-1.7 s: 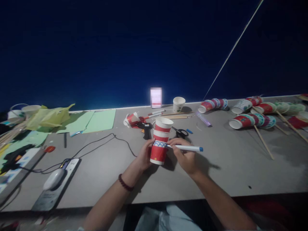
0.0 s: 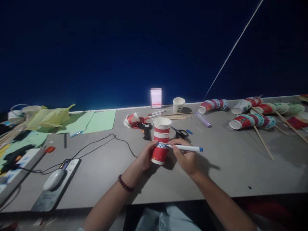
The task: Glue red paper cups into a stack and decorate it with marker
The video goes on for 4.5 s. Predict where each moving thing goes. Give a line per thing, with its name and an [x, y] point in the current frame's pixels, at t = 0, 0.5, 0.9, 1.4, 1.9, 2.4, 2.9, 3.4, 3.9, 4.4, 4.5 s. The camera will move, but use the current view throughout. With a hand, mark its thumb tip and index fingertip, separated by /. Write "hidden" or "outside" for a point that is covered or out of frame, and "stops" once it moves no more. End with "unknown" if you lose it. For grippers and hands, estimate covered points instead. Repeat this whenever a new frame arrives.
white marker with blue end: [185, 148] [186, 148] [186, 147] [185, 148] [185, 147] [185, 147] [186, 148] [186, 147] [185, 147] [192, 143] [191, 143]
left hand: [159, 140]/[164, 143] [159, 140]/[164, 143] [158, 140]/[165, 143] [158, 139]/[165, 143] [158, 139]/[164, 143] [158, 138]/[165, 144] [157, 138]/[165, 144] [157, 138]/[164, 144] [156, 138]/[165, 144] [154, 136]/[163, 141] [154, 136]/[163, 141]
right hand: [173, 145]/[170, 145] [174, 144]/[170, 146] [174, 145]/[170, 146] [174, 146]/[170, 147] [173, 145]/[170, 146] [172, 145]/[170, 146] [173, 144]/[170, 145] [174, 144]/[170, 146] [174, 145]/[170, 146] [181, 139]/[179, 138] [179, 140]/[178, 139]

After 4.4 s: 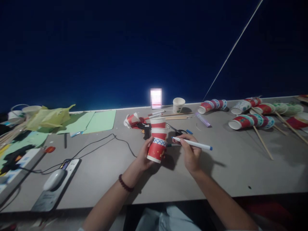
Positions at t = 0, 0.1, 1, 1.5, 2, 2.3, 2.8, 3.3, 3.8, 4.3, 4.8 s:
white marker with blue end: [193, 143] [191, 143] [184, 148] stops
right hand: [181, 139]/[179, 138] [180, 140]/[178, 139] [172, 145]/[170, 143] [170, 147]/[168, 145] stops

